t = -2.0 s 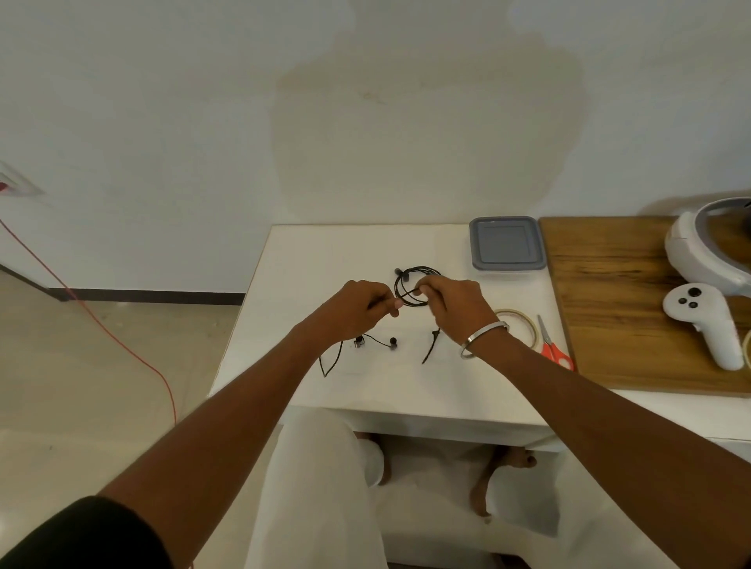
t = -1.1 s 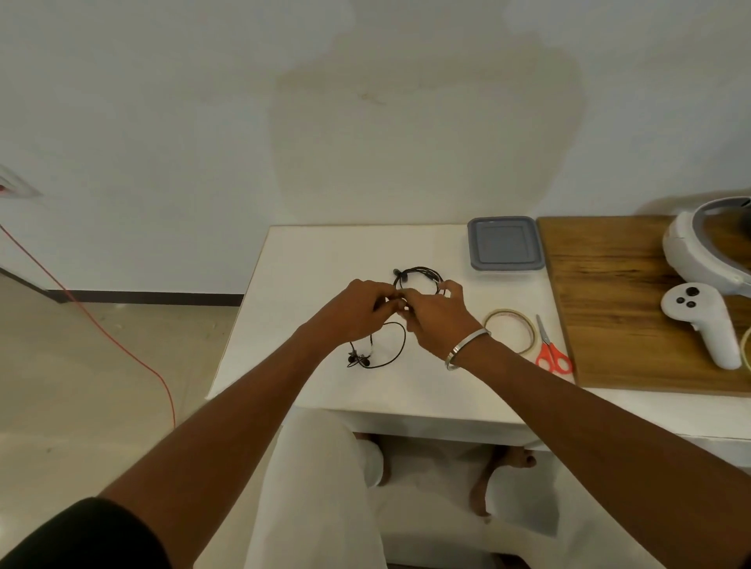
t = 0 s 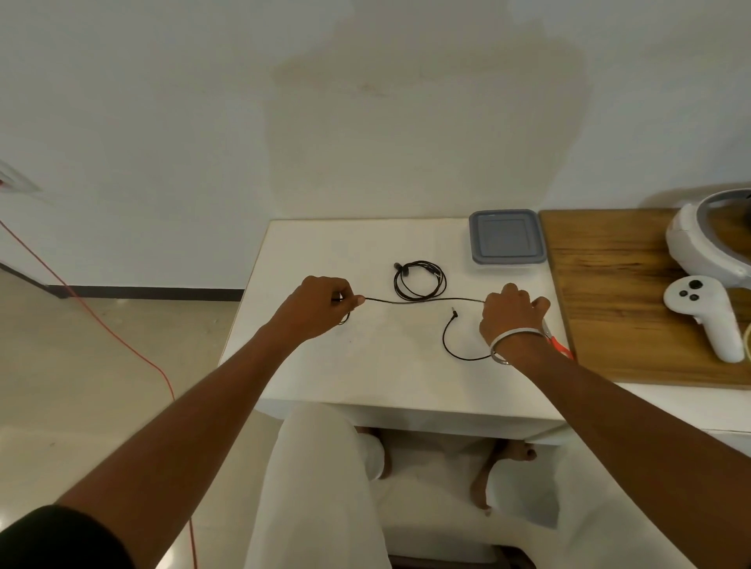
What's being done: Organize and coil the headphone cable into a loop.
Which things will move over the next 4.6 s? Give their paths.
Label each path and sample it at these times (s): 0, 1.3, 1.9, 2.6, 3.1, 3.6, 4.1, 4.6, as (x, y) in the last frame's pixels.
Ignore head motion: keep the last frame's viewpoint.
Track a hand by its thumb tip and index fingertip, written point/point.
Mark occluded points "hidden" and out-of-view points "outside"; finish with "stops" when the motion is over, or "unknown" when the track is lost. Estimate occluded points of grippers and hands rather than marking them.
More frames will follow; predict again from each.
black wired earphones: (393, 302) (397, 289) (393, 308) (410, 302) (408, 295) (406, 298) (406, 293) (427, 294)
left hand: (363, 295)/(347, 308) (367, 296)/(362, 308) (396, 298)/(396, 302) (329, 321)/(341, 304) (399, 296)/(401, 301) (391, 290)/(395, 307) (382, 298)/(385, 315) (373, 304)/(374, 320)
right hand: (494, 317)/(495, 310) (478, 285)/(467, 279) (408, 305)/(396, 281) (450, 280)/(446, 282) (431, 284)/(421, 283) (431, 312)/(428, 258) (443, 289)/(422, 282) (476, 299)/(462, 283)

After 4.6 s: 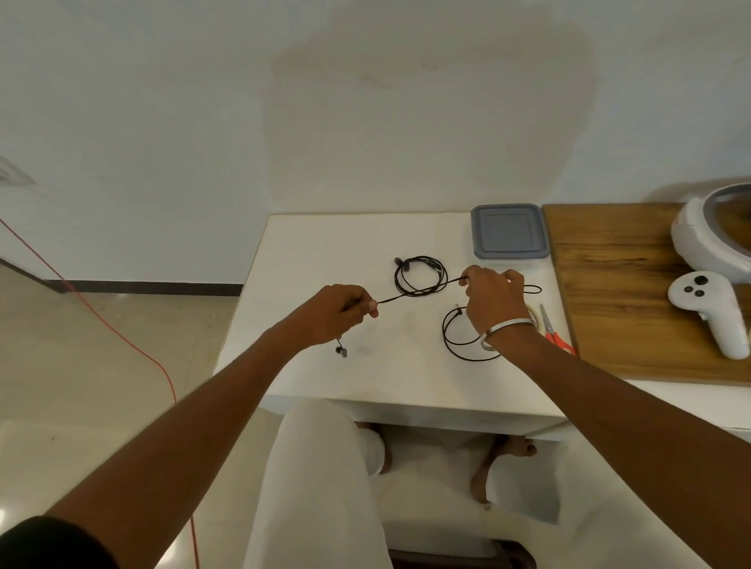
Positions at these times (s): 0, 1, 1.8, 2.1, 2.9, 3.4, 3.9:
black wired earphones: (428, 290) (450, 309) (452, 309) (454, 313) (400, 315) stops
left hand: (373, 300)/(374, 316) (384, 306)/(384, 322) (393, 291)/(412, 308) (390, 270)/(413, 273) (387, 314)/(397, 327) (401, 324)/(411, 327) (400, 318)/(409, 318)
right hand: (477, 294)/(464, 278) (412, 295)/(409, 291) (427, 299)/(428, 299) (401, 328)/(397, 333) (406, 313)/(402, 315) (408, 309)/(404, 311) (407, 310)/(400, 307)

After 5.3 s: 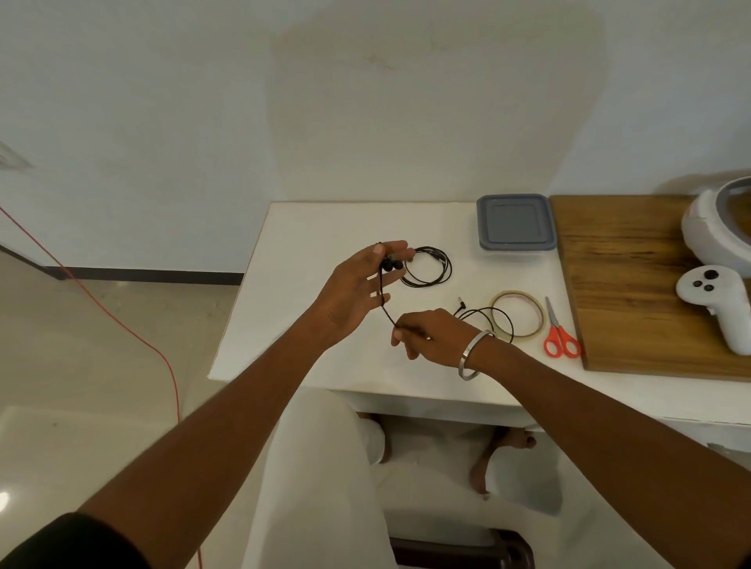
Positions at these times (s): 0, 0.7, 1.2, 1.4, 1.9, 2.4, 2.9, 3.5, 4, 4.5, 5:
black wired earphones: (385, 293) (397, 315) (395, 324) (394, 314) (389, 273) (379, 295) (392, 323) (395, 288) (396, 279) (391, 290) (380, 306)
left hand: (385, 251)/(408, 252) (394, 307)/(406, 325) (404, 301)/(408, 323) (398, 279)/(407, 300) (388, 244)/(409, 246) (395, 294)/(397, 306) (398, 310)/(399, 337) (391, 254)/(407, 273) (395, 249)/(419, 255) (407, 288)/(414, 303) (390, 311)/(393, 333)
right hand: (399, 328)/(394, 340) (413, 301)/(409, 310) (423, 293)/(419, 305) (424, 300)/(411, 303) (403, 318)/(394, 324) (409, 315)/(399, 318) (421, 297)/(412, 298) (424, 305)/(413, 312) (399, 324)/(390, 329) (401, 318)/(390, 324) (409, 316)/(405, 321)

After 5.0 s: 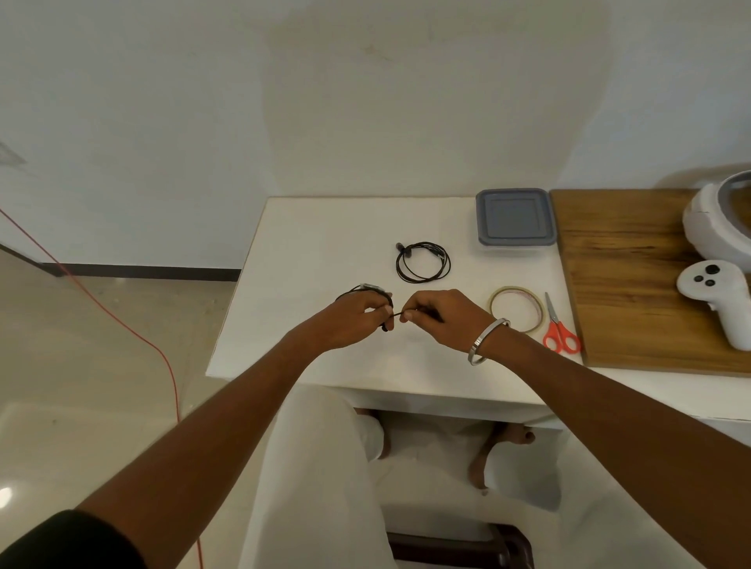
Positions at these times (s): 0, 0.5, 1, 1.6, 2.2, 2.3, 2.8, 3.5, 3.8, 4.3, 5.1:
black wired earphones: (378, 303) (380, 333) (391, 295) (382, 291) (378, 293) (378, 293) (376, 293) (361, 294) (349, 289) stops
left hand: (388, 308)/(392, 330) (400, 309)/(386, 333) (384, 263)/(379, 287) (373, 260)/(366, 283) (367, 264)/(361, 286) (367, 264)/(360, 286) (364, 265)/(363, 286) (334, 287)/(341, 295) (324, 281)/(329, 286) (339, 278)/(335, 255) (347, 284)/(337, 255)
right hand: (408, 312)/(404, 317) (423, 297)/(411, 302) (410, 309)/(389, 305) (407, 302)/(391, 299) (394, 313)/(390, 288) (393, 312)/(388, 291) (391, 309)/(385, 290) (384, 296)/(378, 282) (376, 286)/(367, 276) (369, 282)/(363, 262) (357, 282)/(353, 261)

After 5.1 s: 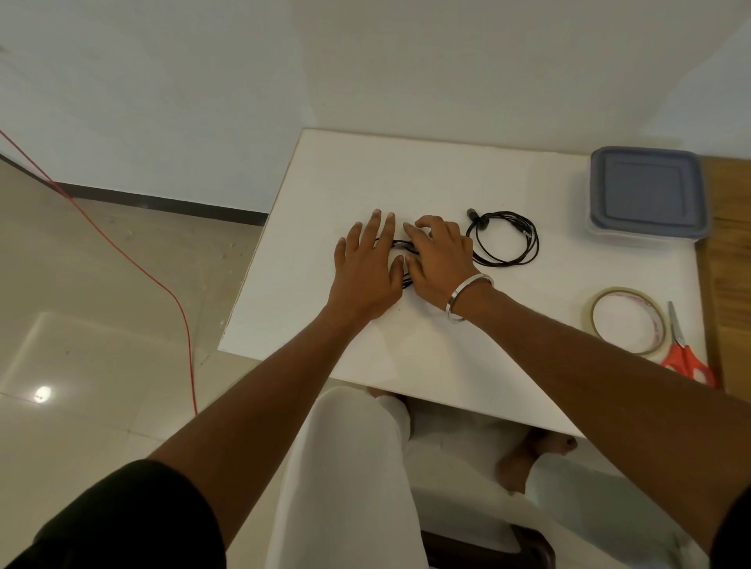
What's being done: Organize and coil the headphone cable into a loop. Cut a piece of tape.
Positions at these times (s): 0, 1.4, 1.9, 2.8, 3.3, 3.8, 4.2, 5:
black wired earphones: (401, 260) (417, 259) (410, 265) stops
roll of beige tape: (627, 321) (627, 321) (627, 321) (627, 321) (625, 315) (605, 289) (627, 309) (608, 312)
left hand: (398, 257)/(388, 217) (398, 249)/(404, 233) (500, 286)/(504, 253) (583, 338)/(579, 300) (579, 326)/(576, 298) (602, 311)/(600, 299) (616, 327)/(622, 313) (585, 316)/(587, 298)
right hand: (411, 256)/(408, 227) (495, 264)/(471, 236) (551, 287)/(533, 253) (611, 347)/(614, 326) (615, 335)/(608, 326) (629, 319)/(619, 311) (644, 289)/(644, 261) (623, 304)/(614, 306)

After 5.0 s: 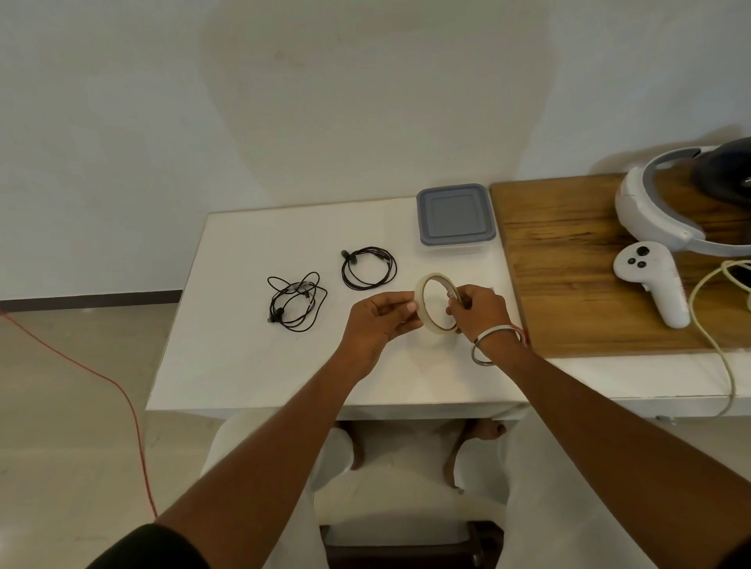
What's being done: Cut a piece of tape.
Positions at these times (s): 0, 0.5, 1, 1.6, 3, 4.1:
roll of beige tape: (438, 303) (436, 305) (430, 305) (419, 310) (401, 330) (397, 342)
left hand: (412, 308)/(415, 295) (404, 311)/(408, 313) (388, 302)/(392, 299) (374, 287)/(380, 287) (397, 301)/(397, 271) (398, 303)/(405, 272)
right hand: (451, 295)/(450, 299) (455, 295)/(454, 291) (452, 309)/(443, 291) (428, 322)/(421, 297) (402, 326)/(406, 336) (409, 323)/(404, 330)

